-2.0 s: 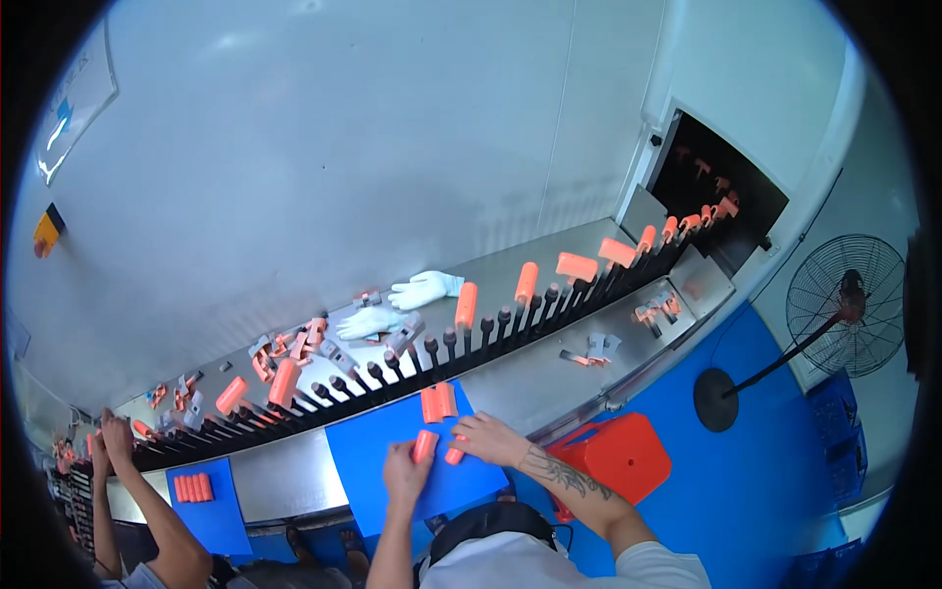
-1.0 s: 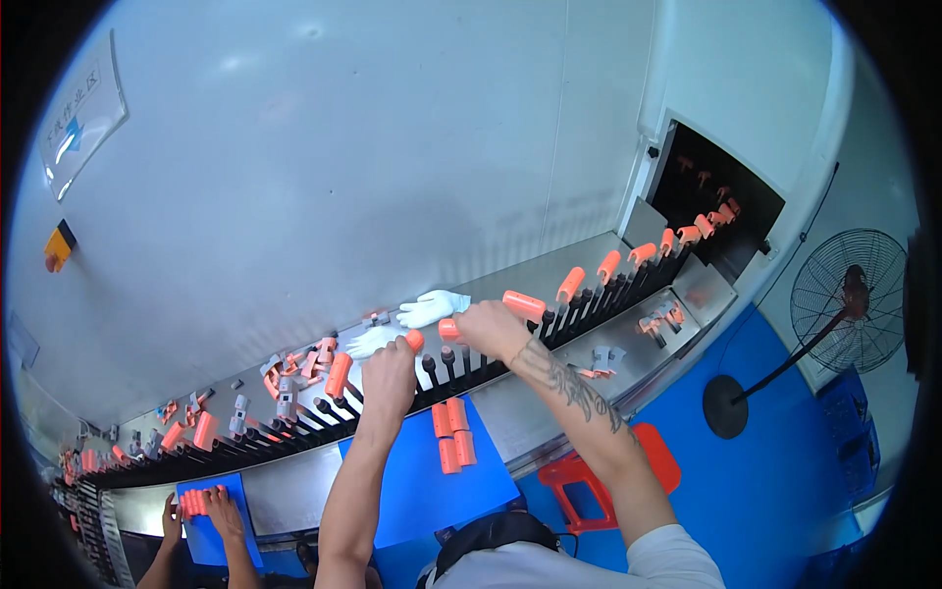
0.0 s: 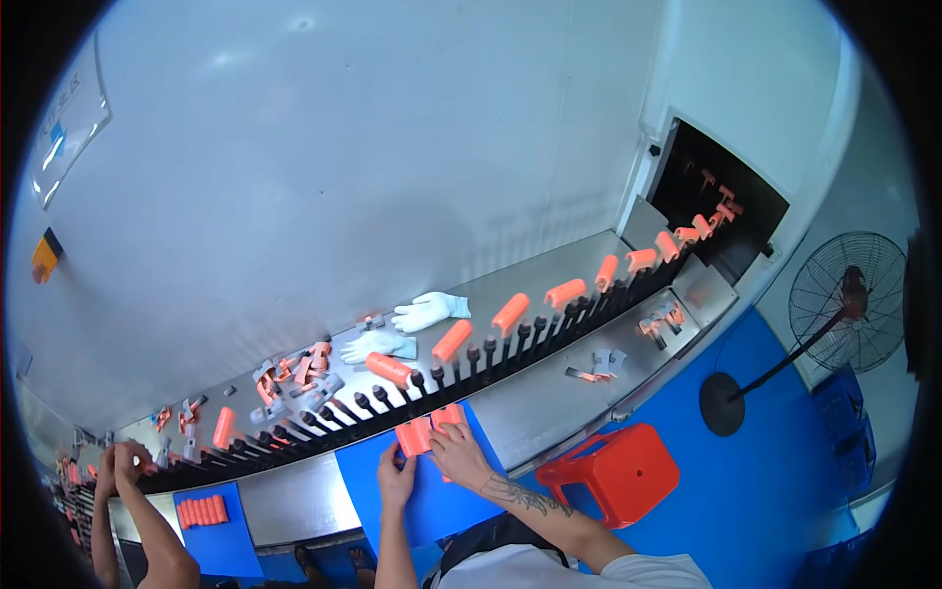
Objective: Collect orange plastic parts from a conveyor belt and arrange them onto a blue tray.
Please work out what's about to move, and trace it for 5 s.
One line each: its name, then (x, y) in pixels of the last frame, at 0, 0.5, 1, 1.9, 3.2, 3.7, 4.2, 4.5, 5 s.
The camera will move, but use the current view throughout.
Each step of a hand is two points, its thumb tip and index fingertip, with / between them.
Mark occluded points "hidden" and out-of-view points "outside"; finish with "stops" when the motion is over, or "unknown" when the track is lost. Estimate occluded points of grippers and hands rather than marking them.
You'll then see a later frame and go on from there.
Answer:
orange plastic shell: (408, 439) (553, 379) stops
orange plastic shell: (424, 433) (564, 373) stops
orange plastic shell: (511, 312) (515, 309) (503, 312) (601, 384) hidden hidden (543, 426) stops
orange plastic shell: (565, 293) (562, 294) (596, 277) (616, 375) (582, 401) stops
orange plastic shell: hidden hidden hidden hidden (650, 343) (663, 308) (527, 393) stops
orange plastic shell: hidden hidden hidden hidden (665, 320) (676, 297) (561, 373) (539, 386) (539, 386)
orange plastic shell: hidden hidden hidden hidden hidden (710, 217) (700, 217) (696, 219) (709, 319)
orange plastic shell: hidden hidden hidden hidden hidden (730, 209) (723, 209) (718, 208) (733, 288)
left hand: (412, 457)/(397, 440) (512, 326)/(500, 313) (508, 328)/(488, 330) (607, 404)/(584, 393) (645, 352)/(648, 335) (670, 319)/(657, 306) (732, 214)/(724, 214) (724, 211)/(720, 209) (731, 301)/(719, 305)
right hand: (432, 455)/(434, 439) (568, 304)/(570, 278) (586, 292)/(581, 292) (621, 394)/(629, 354) (673, 331)/(669, 317) (683, 310)/(678, 299) (735, 210)/(737, 212) (733, 208)/(732, 209) (746, 293)/(742, 282)

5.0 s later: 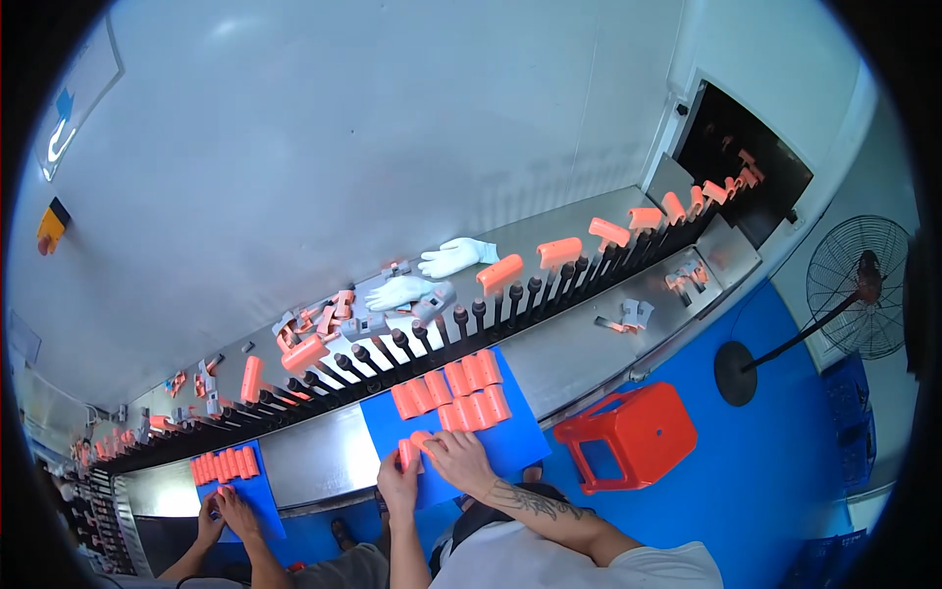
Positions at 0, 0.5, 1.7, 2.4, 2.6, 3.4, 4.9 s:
orange plastic shell: (408, 454) (459, 415) (481, 410) stops
orange plastic shell: (422, 440) (483, 405) (496, 403) stops
orange plastic shell: hidden hidden (604, 226) (678, 346) (688, 337) (576, 399) (576, 399)
orange plastic shell: hidden hidden (670, 296) (694, 334) (703, 326) (588, 395) (588, 395)
orange plastic shell: hidden hidden hidden hidden hidden (702, 186) (785, 249)
left hand: (415, 455)/(398, 452) (467, 436)/(454, 420) (600, 247)/(601, 239) (686, 350)/(669, 350) (699, 345)/(671, 342) (705, 197)/(699, 194) (783, 247)/(779, 233)
right hand: (434, 459)/(429, 442) (495, 424)/(491, 404) (671, 300)/(667, 289) (699, 345)/(697, 334) (709, 334)/(706, 326) (724, 190)/(725, 185) (793, 198)/(791, 195)

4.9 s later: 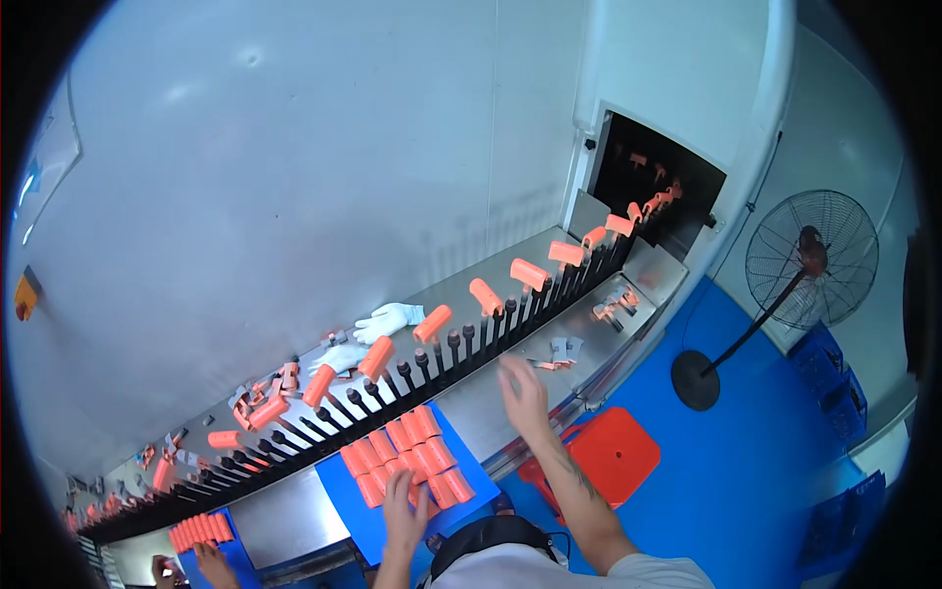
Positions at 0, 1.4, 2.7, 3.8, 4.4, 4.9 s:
orange plastic shell: (417, 496) (614, 368) stops
orange plastic shell: hidden (430, 429) (553, 341) stops
orange plastic shell: hidden (491, 473) (608, 379) stops
orange plastic shell: hidden hidden (615, 211) (642, 301) (687, 256) (718, 222)
orange plastic shell: hidden hidden (653, 192) (676, 296) (724, 260) (724, 260)
orange plastic shell: hidden hidden hidden (658, 191) (665, 186) (678, 179)
left hand: (421, 488)/(409, 470) (451, 418)/(448, 396) (587, 239)/(579, 242) (630, 324)/(617, 313) (687, 191)/(674, 190) (691, 182)/(681, 182)
right hand: (498, 376)/(504, 362) (542, 448)/(537, 439) (615, 223)/(611, 216) (668, 335)/(661, 327) (687, 176)/(685, 183) (694, 175)/(688, 175)

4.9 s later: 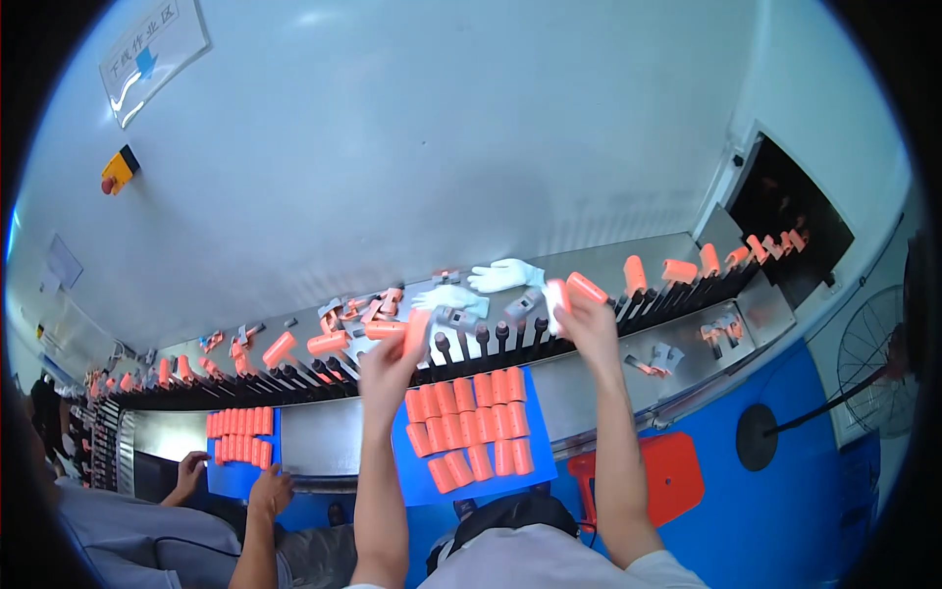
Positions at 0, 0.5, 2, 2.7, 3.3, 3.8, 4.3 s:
blue tray: (473, 436) (473, 436) (659, 405) hidden hidden hidden hidden
orange plastic shell: (502, 421) (502, 421) (637, 374) outside hidden hidden hidden
orange plastic shell: (518, 420) (518, 420) (647, 361) outside hidden hidden hidden
orange plastic shell: (464, 393) (464, 393) (664, 360) hidden hidden hidden hidden
orange plastic shell: (483, 390) (483, 390) (670, 343) hidden hidden hidden hidden
orange plastic shell: (469, 428) (469, 428) (685, 391) hidden hidden hidden hidden
orange plastic shell: (486, 424) (486, 424) (627, 387) outside hidden hidden hidden
orange plastic shell: (430, 401) (430, 401) (625, 401) hidden hidden hidden hidden
orange plastic shell: (446, 398) (446, 398) (654, 380) hidden hidden hidden hidden
orange plastic shell: (437, 434) (437, 434) (654, 429) hidden hidden hidden hidden
orange plastic shell: (453, 431) (453, 431) (659, 411) hidden hidden hidden hidden
orange plastic shell: (503, 458) (503, 458) (658, 405) outside hidden hidden hidden
orange plastic shell: (523, 456) (523, 456) (676, 390) outside hidden hidden hidden
orange plastic shell: (480, 462) (480, 462) (641, 426) outside hidden hidden hidden
orange plastic shell: (414, 405) (414, 405) (546, 425) hidden hidden hidden hidden
orange plastic shell: (459, 468) (459, 468) (626, 447) outside hidden hidden hidden
orange plastic shell: (419, 439) (419, 439) (661, 448) hidden hidden hidden hidden
orange plastic shell: (442, 474) (442, 474) (696, 459) hidden hidden hidden hidden
orange plastic shell: (417, 331) (433, 438) (581, 442) hidden hidden hidden hidden
orange plastic shell: (558, 302) hidden (654, 483) hidden hidden hidden hidden
left hand: (430, 349)/(423, 340) (430, 448)/(439, 435) (637, 502)/(614, 502) unknown
right hand: (549, 317)/(550, 308) (470, 489)/(468, 473) (715, 359)/(705, 352) (779, 579)/(759, 584) unknown

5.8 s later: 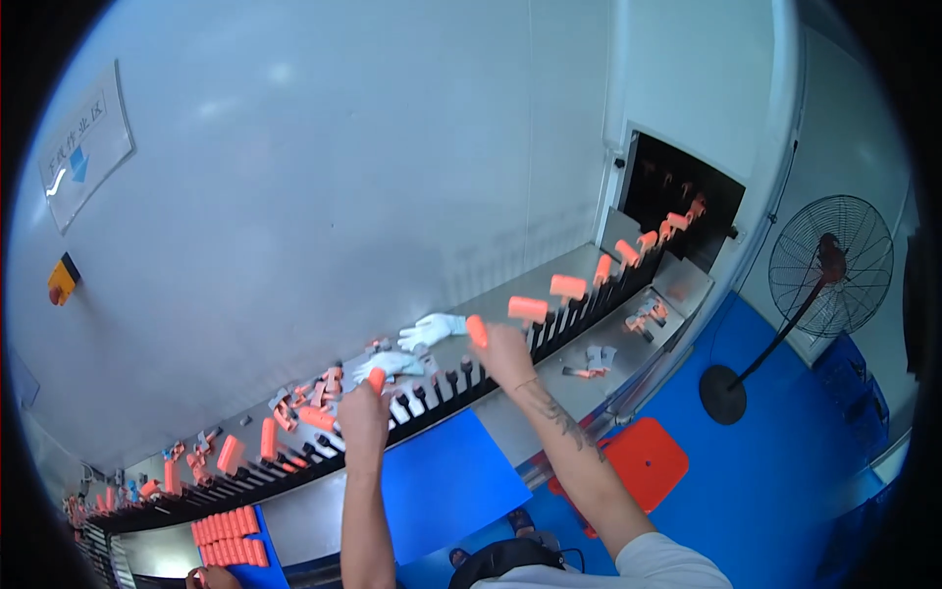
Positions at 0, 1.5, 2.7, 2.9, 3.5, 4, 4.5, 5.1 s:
orange plastic shell: (375, 381) hidden (630, 304) (642, 291) (579, 349) stops
orange plastic shell: (477, 331) (584, 349) (646, 291) (648, 281) (594, 337) stops
orange plastic shell: hidden hidden hidden (683, 179) (683, 179) (671, 172) (720, 243) (662, 311)
orange plastic shell: hidden hidden hidden (683, 187) (672, 189) (675, 184) (710, 264) (648, 327)
left hand: (386, 393)/(371, 397) (573, 354)/(566, 345) (635, 305)/(618, 305) (652, 298)/(637, 292) (682, 195)/(673, 196) (667, 182)/(657, 183) (718, 260)/(710, 250) (729, 183)/(724, 176)
right hand: (469, 344)/(482, 340) (592, 366)/(591, 350) (654, 304)/(652, 290) (657, 293)/(652, 282) (689, 182)/(687, 184) (694, 175)/(689, 180) (725, 257)/(721, 249) (735, 165)/(733, 161)

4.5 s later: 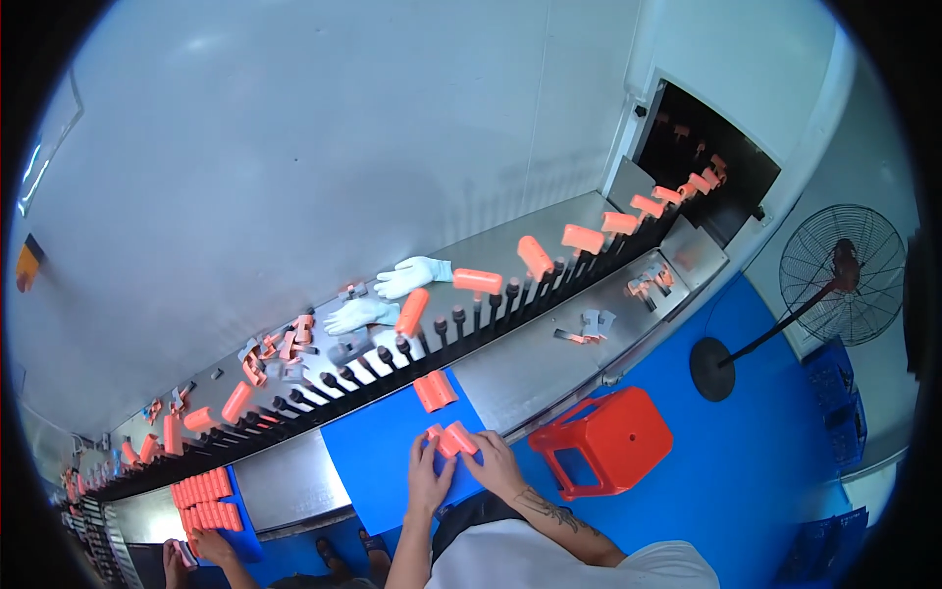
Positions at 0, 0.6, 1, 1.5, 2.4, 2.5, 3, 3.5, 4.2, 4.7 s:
orange plastic shell: (442, 442) (539, 373) (555, 360) stops
orange plastic shell: (461, 437) (560, 358) stops
orange plastic shell: hidden (578, 235) (522, 249) (550, 374) (532, 343) stops
orange plastic shell: hidden (624, 215) (569, 231) (575, 344) (540, 335) stops
orange plastic shell: hidden hidden hidden hidden (650, 195) (650, 195) (638, 189) (652, 306) (680, 273) (680, 273)
orange plastic shell: hidden hidden hidden hidden (682, 185) (679, 186) (665, 187) (654, 315) (671, 281) (671, 281)
left hand: (444, 457)/(436, 436) (523, 336)/(516, 320) (523, 265)/(509, 269) (529, 390)/(533, 369) (642, 275)/(633, 262) (675, 212)/(664, 204) (668, 186)/(652, 180) (686, 294)/(668, 287) (722, 235)/(716, 228) (726, 172)/(719, 166)
right hand: (464, 454)/(470, 436) (594, 277)/(594, 267) (565, 242)/(574, 238) (574, 369)/(566, 351) (676, 231)/(675, 222) (692, 188)/(694, 184) (696, 185)/(692, 187) (700, 295)/(697, 283) (739, 202)/(738, 199) (732, 169)/(732, 166)

